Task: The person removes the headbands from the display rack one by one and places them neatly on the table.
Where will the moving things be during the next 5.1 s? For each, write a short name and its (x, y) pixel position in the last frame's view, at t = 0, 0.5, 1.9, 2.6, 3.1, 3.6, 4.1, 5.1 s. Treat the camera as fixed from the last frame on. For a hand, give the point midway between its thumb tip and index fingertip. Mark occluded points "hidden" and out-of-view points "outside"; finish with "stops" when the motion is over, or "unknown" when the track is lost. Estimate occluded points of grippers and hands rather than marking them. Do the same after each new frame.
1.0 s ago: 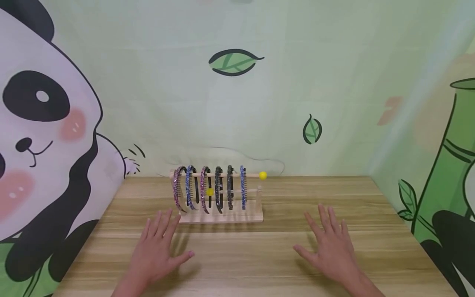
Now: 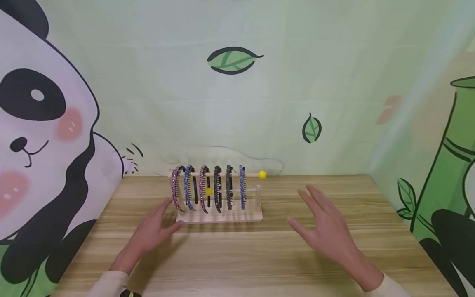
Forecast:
blue rhinestone headband: (243, 186) (243, 186) (243, 186) (243, 186) (243, 185) (243, 184) (244, 180) (250, 171)
right hand: (287, 200) (276, 192) (248, 183) (239, 185) (239, 187) (239, 187) (241, 184) (246, 175)

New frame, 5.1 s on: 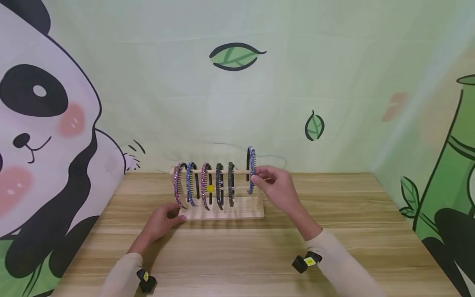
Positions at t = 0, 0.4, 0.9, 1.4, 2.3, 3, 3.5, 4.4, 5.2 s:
blue rhinestone headband: (252, 169) (258, 167) (268, 162) (283, 161) (319, 165) (343, 171) (354, 175) (369, 185) (368, 194)
right hand: (248, 173) (254, 170) (264, 165) (277, 164) (305, 165) (325, 166) (332, 168) (344, 174) (343, 182)

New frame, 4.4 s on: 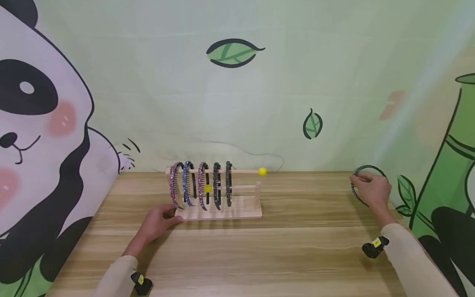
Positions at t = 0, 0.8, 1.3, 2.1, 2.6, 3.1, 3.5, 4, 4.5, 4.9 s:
blue rhinestone headband: (367, 184) (366, 193) (366, 194) (363, 198) stops
right hand: (342, 173) (341, 180) (338, 183) (335, 186) (336, 184) (332, 177) (326, 173) (311, 172) (284, 178) (264, 182)

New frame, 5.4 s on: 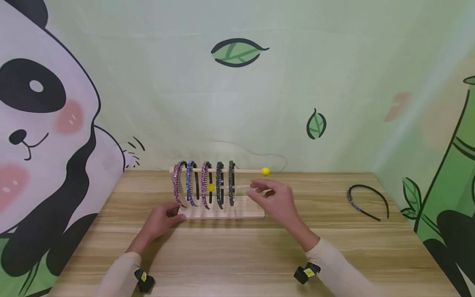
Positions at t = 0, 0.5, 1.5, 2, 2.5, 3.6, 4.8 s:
dark gray toothed headband: (232, 183) (232, 183) (232, 183) (232, 181) (234, 176) (241, 168) (266, 163)
right hand: (245, 184) (233, 184) (228, 185) (229, 183) (232, 178) (239, 169) (262, 165)

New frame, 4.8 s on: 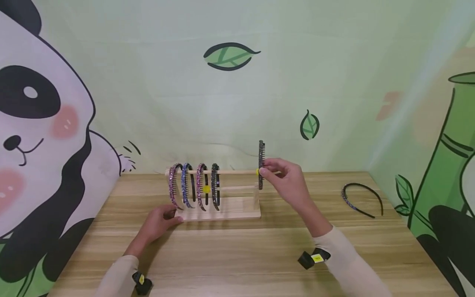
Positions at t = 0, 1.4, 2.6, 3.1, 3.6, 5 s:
dark gray toothed headband: (261, 164) (306, 169) (322, 186) (322, 191) (322, 192) (321, 195)
right hand: (256, 165) (290, 167) (301, 179) (299, 182) stops

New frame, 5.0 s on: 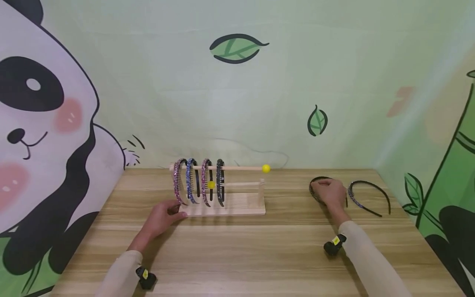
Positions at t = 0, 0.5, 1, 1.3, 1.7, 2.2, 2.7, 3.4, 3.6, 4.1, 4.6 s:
right hand: (306, 180) (308, 168) (299, 164) (292, 164) (277, 168) (254, 174) (231, 179) (218, 178) stops

